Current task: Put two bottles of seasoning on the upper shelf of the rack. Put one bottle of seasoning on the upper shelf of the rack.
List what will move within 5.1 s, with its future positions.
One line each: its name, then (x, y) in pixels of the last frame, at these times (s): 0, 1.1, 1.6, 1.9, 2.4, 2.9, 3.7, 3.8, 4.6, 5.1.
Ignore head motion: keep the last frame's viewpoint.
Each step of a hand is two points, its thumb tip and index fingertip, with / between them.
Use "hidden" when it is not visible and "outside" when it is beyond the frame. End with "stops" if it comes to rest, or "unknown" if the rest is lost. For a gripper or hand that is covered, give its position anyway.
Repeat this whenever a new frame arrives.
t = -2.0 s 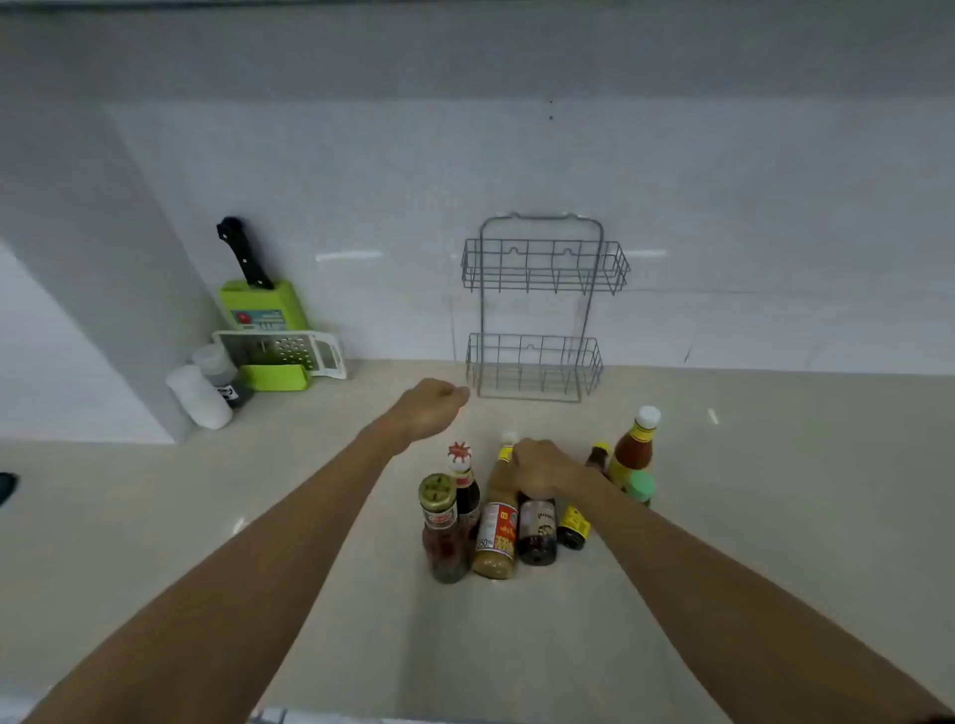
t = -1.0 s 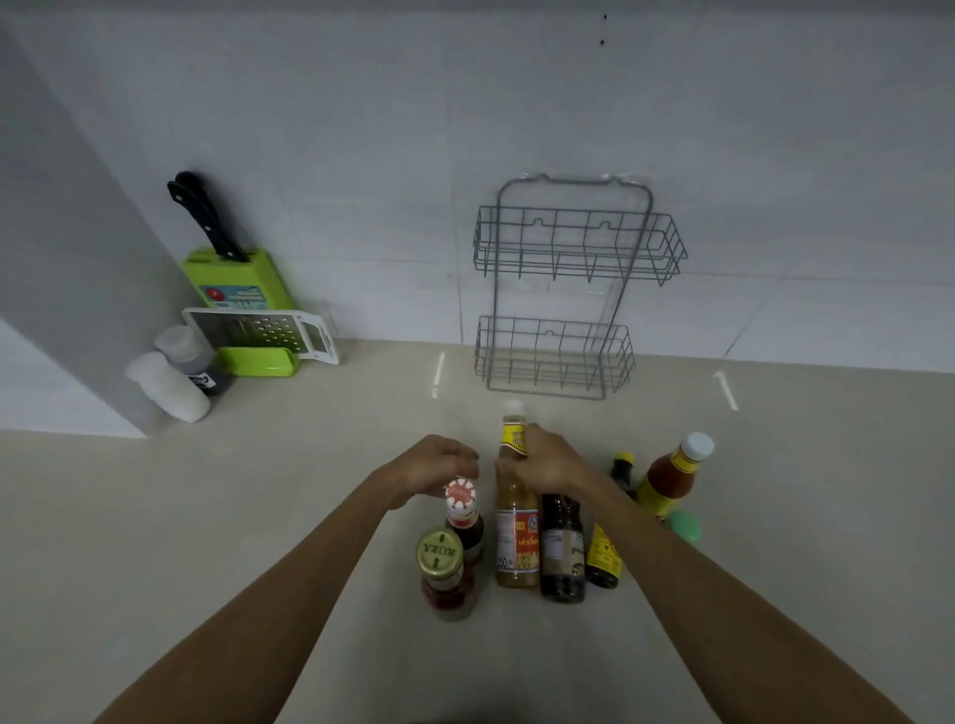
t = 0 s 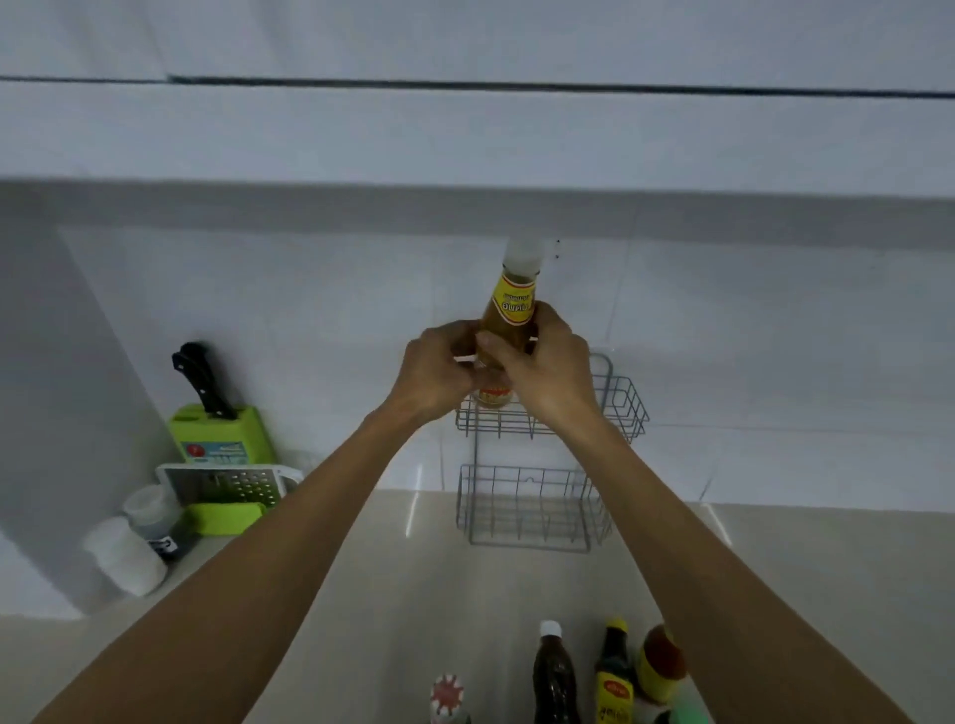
tall golden-brown sauce bottle with red label: (506, 328) (480, 343) stops
dark sauce bottle with white cap: (555, 687) (555, 687) outside (532, 678) (532, 426) (520, 348) (519, 358) stops
Maggi bottle with yellow cap and label: (613, 687) (613, 687) (613, 687) (613, 687) (613, 687) (613, 687) (613, 687) (613, 687) (557, 672) (562, 381)
left hand: (508, 373)/(497, 330) (478, 424)/(452, 390) (514, 652)/(503, 636) (517, 696)/(506, 659) (529, 463)/(528, 425) (501, 370)/(501, 374) (555, 525)/(554, 498) (565, 592)/(561, 552) (538, 659)/(527, 628) (554, 427)/(558, 399)
right hand: (483, 334)/(509, 309) (524, 403)/(538, 382) (528, 683)/(544, 690) (516, 635)/(552, 617) (518, 429)/(539, 415) (511, 353)/(533, 338) (589, 458)/(599, 458) (591, 538)/(601, 537) (544, 645)/(564, 679) (549, 404)/(562, 381)

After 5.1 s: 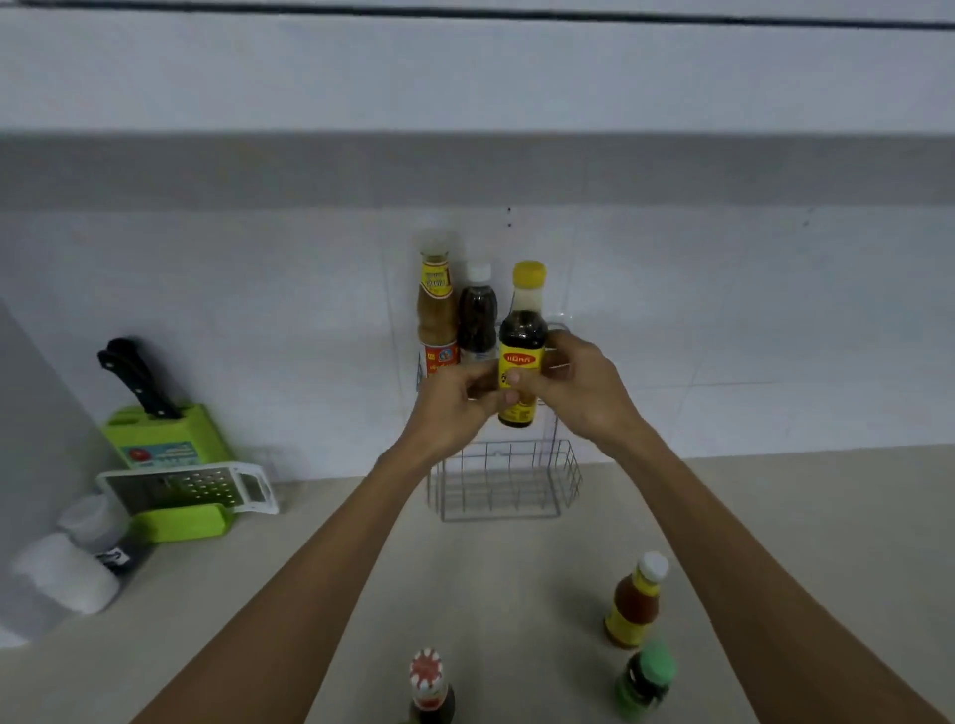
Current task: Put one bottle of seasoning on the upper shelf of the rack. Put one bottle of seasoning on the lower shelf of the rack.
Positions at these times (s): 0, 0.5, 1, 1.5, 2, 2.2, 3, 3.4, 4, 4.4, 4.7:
Maggi bottle with yellow cap and label: (521, 349) (511, 328) stops
red sauce bottle with gold lid: outside outside outside outside outside outside outside outside outside (331, 723) (357, 665)
left hand: (516, 397)/(518, 368) (472, 354)/(464, 360) (486, 390)/(464, 363) (539, 444)/(513, 406) (613, 576)/(595, 531) (634, 605)/(617, 559) (587, 646)/(571, 599) outside/(370, 717) outside (391, 683)/(362, 685) (417, 623)/(393, 627)
right hand: (509, 373)/(521, 350) (503, 348)/(513, 331) (519, 363)/(529, 343) (534, 394)/(556, 359) (621, 533)/(639, 492) (644, 561)/(654, 515) (597, 598)/(589, 558) outside/(422, 696) outside outside/(329, 631) (310, 577)/(375, 562)

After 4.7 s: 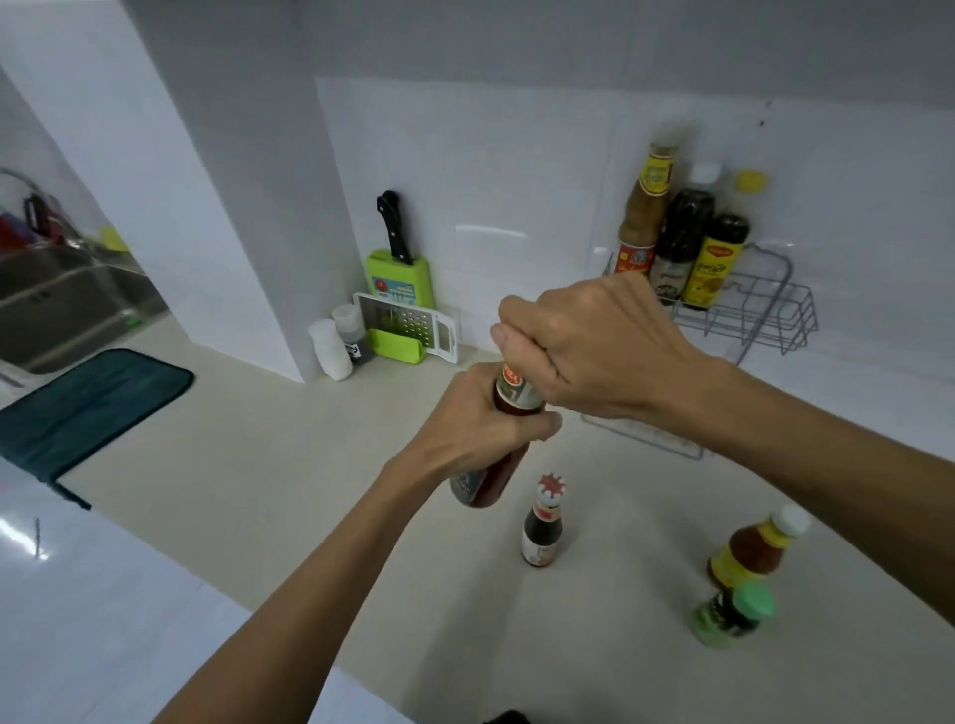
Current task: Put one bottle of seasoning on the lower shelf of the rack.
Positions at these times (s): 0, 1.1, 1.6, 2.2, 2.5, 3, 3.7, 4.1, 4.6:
red sauce bottle with gold lid: (501, 430) (572, 341) (573, 336) (593, 351) (603, 350) (617, 352) (619, 347) (607, 349) (608, 349)
left hand: (552, 420)/(533, 416) (599, 356)/(594, 349) (609, 339)/(598, 342) (642, 337)/(631, 331) (623, 389)/(627, 356) (607, 388)/(620, 352) (611, 364)/(615, 348) (599, 355)/(607, 347) (583, 366)/(582, 345)
right hand: (500, 326)/(542, 340) (574, 299)/(608, 285) (577, 265)/(610, 266) (599, 259)/(632, 279) (605, 268)/(630, 277) (601, 333)/(645, 301) (604, 344)/(623, 332) (611, 323)/(618, 328) (609, 359)/(631, 348)

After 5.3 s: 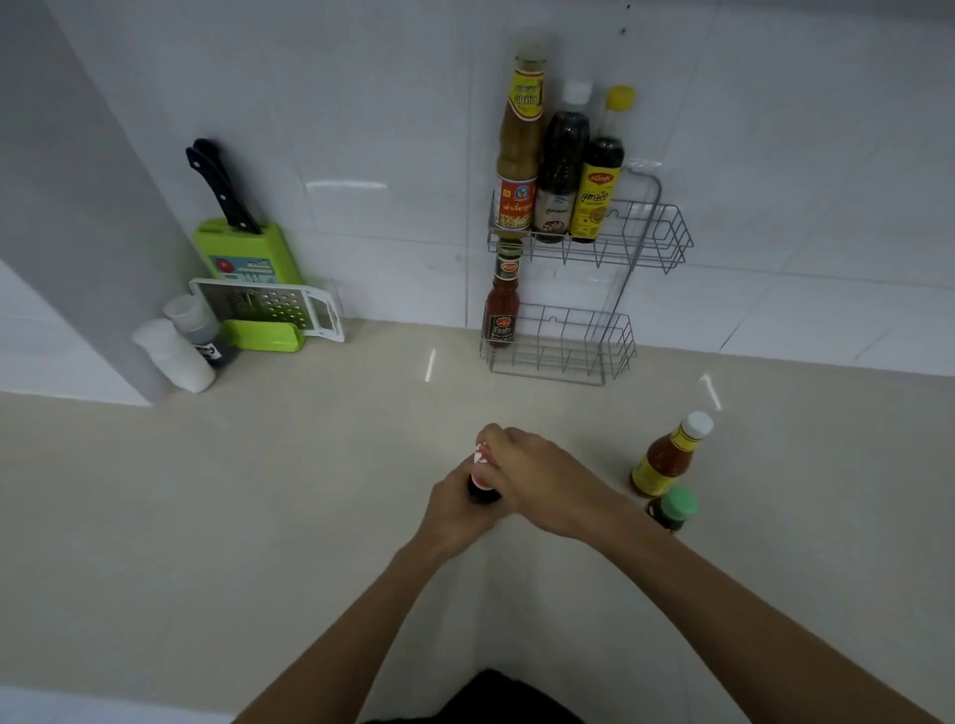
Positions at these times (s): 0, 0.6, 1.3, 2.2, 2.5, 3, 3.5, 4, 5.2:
dark sauce bottle with red-and-white cap: (483, 482) (532, 453) (540, 402) (542, 338) (537, 308) (533, 310) (534, 301) stops
small bottle with green cap: (670, 511) (670, 511) (670, 511) (670, 511) (670, 511) (670, 511) (670, 511) (670, 511) (596, 438)
left hand: (514, 508)/(508, 488) (577, 468)/(569, 468) (574, 412)/(569, 410) (541, 377)/(537, 334) (516, 337)/(515, 306) (487, 334)/(499, 316) (496, 334)/(505, 319) (586, 412)/(579, 379) (618, 489)/(612, 470)
right hand: (479, 462)/(488, 457) (565, 373)/(605, 397) (592, 325)/(612, 350) (530, 324)/(548, 301) (538, 304)/(550, 294) (529, 302)/(544, 298) (526, 297)/(558, 290) (604, 379)/(615, 367) (606, 422)/(621, 405)

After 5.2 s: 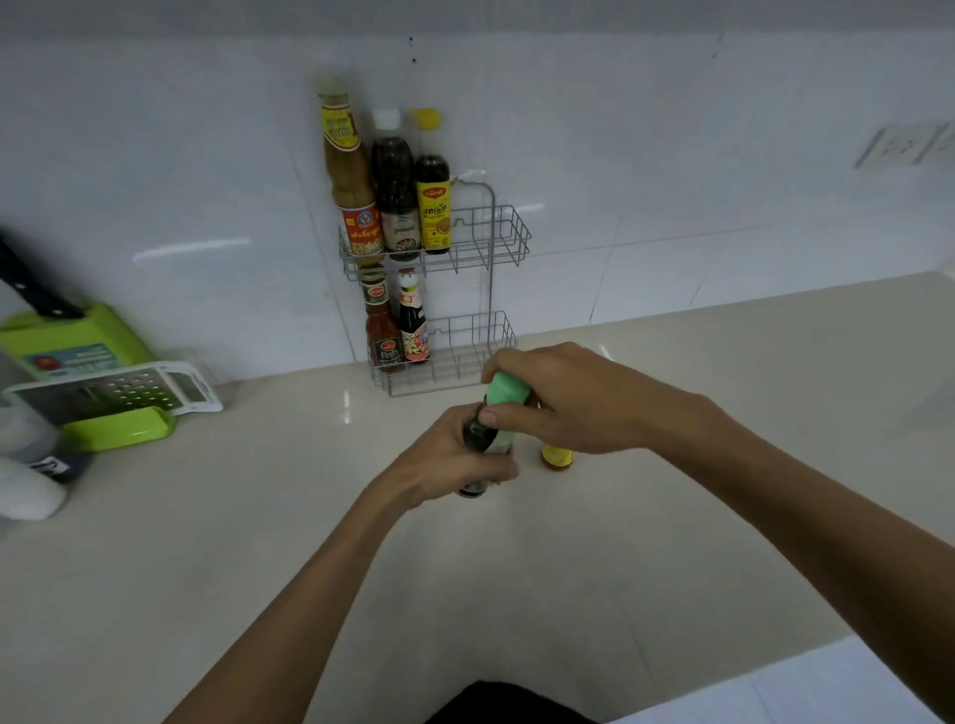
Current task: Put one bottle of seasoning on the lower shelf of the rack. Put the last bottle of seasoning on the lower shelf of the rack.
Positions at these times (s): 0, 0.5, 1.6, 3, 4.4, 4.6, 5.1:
small bottle with green cap: (486, 428) (487, 420) (487, 420) (442, 323) stops
orange chili sauce bottle with yellow label and white cap: (557, 451) (557, 451) (557, 451) hidden (540, 447) (519, 437) (509, 411)
left hand: (516, 469)/(506, 453) (509, 458)/(508, 430) (515, 438)/(504, 423) (403, 359)/(417, 340) (563, 478)/(546, 425) (545, 466)/(542, 433) (536, 442)/(524, 412)
right hand: (479, 411)/(493, 392) (476, 396)/(513, 388) (484, 361)/(497, 370) (439, 315)/(447, 297) (541, 418)/(557, 416) (512, 386)/(530, 383) (535, 338)/(569, 345)

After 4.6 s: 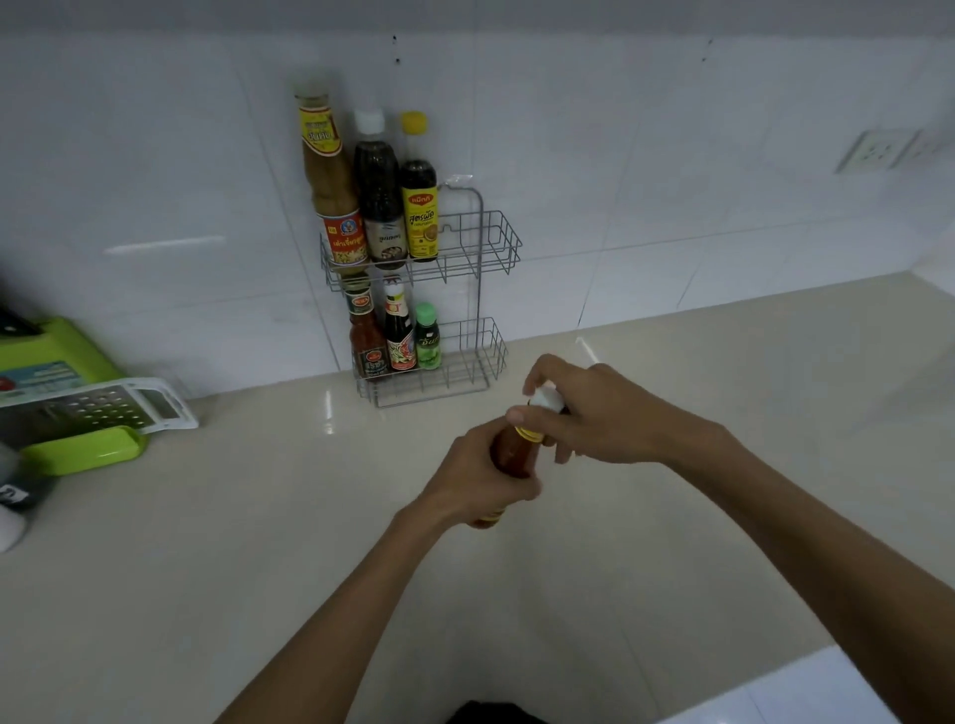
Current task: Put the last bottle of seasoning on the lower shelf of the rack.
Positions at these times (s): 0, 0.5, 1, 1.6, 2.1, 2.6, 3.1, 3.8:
orange chili sauce bottle with yellow label and white cap: (513, 454) (503, 430) (495, 420) (492, 427) (477, 418) (464, 379) (466, 324) (451, 324)
left hand: (543, 487)/(539, 453) (536, 466)/(522, 434) (527, 453)/(516, 425) (530, 462)/(523, 434) (518, 448)/(510, 421) (481, 414)/(460, 370) (425, 353)/(420, 342) (414, 354)/(394, 343)
right hand: (509, 409)/(526, 402) (532, 357)/(569, 366) (514, 315)/(543, 339) (463, 322)/(541, 349) (447, 333)/(494, 338) (444, 346)/(483, 335) (462, 319)/(476, 313) (443, 314)/(457, 314)

